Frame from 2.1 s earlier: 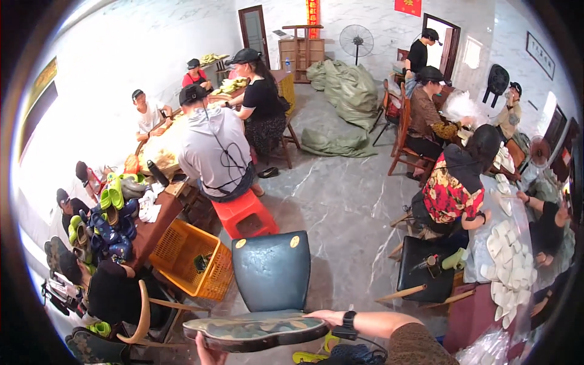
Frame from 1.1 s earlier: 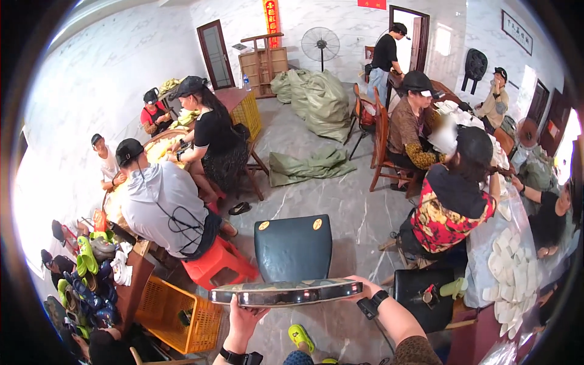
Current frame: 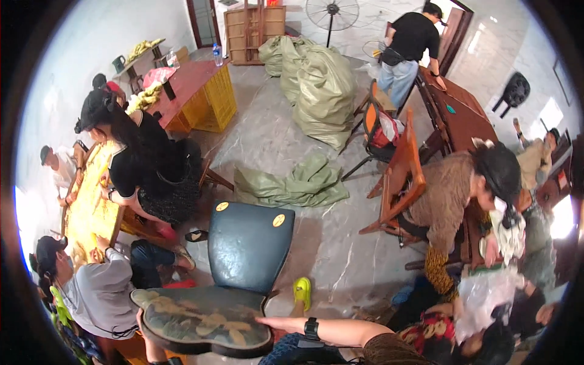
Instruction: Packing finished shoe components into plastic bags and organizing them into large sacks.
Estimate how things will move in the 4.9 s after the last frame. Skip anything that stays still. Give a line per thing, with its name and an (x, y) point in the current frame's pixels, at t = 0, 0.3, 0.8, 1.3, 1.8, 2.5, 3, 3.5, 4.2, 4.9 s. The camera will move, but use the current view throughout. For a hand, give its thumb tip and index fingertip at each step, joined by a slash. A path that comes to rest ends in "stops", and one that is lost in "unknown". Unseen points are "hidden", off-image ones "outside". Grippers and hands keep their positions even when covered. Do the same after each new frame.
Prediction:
dark padded chair with floral backrest: (239, 274) (243, 257) (248, 234) (251, 237) (247, 242) (233, 279) (214, 287) (204, 271) (248, 141) (252, 86)
empty green woven sack: (292, 185) (292, 185) (292, 185) (290, 188) (300, 192) (311, 271) (267, 362) (243, 338) (299, 208) (304, 111)
left hand: (138, 309)/(151, 301) (152, 307)/(167, 299) (173, 261)/(188, 257) (183, 245)/(199, 244) (162, 329)/(179, 316) (130, 319)/(162, 312) (138, 287)/(159, 290) (145, 272)/(171, 275) (193, 145)/(212, 149) (228, 97)/(243, 101)
right hand: (255, 322)/(255, 334) (296, 242)/(296, 246) (312, 205)/(317, 201) (309, 203)/(314, 197) (333, 212)/(341, 213) (302, 296)/(304, 283) (290, 338)/(291, 327) (295, 309)/(296, 301) (320, 137)/(322, 147) (310, 65)/(310, 74)

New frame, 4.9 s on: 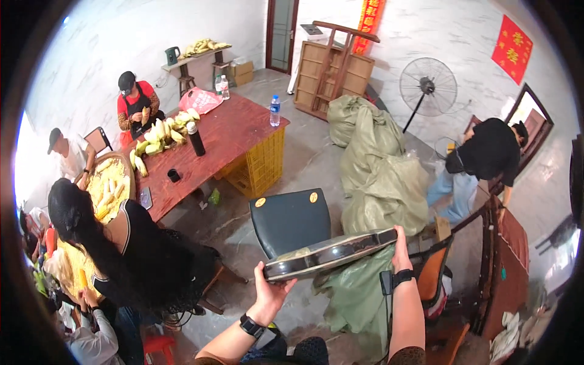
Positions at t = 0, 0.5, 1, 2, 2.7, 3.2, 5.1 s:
dark padded chair with floral backrest: (303, 237) (307, 191) (307, 182) hidden hidden hidden (292, 342)
empty green woven sack: (358, 297) (376, 226) (371, 212) outside hidden hidden hidden
left hand: (259, 262)/(281, 263) (298, 216)/(312, 212) (310, 198)/(321, 194) outside unknown
right hand: (397, 226)/(389, 227) (379, 154)/(375, 160) (379, 144)/(372, 147) outside unknown

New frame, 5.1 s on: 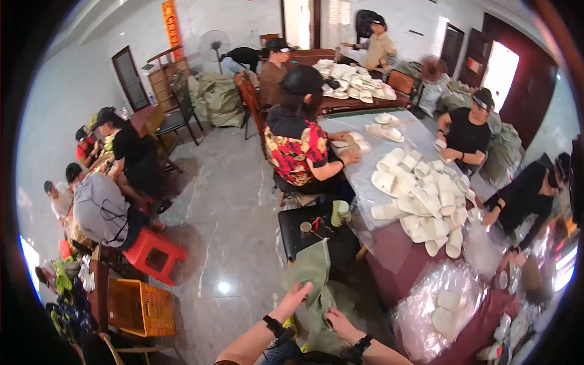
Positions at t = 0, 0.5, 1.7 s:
empty green woven sack: (318, 297) (336, 309) (284, 318)
left hand: (309, 288)/(307, 284) (333, 296)/(331, 292) (208, 311)/(220, 308)
right hand: (324, 316)/(323, 317) (352, 312)/(350, 311) (341, 331)/(343, 331)

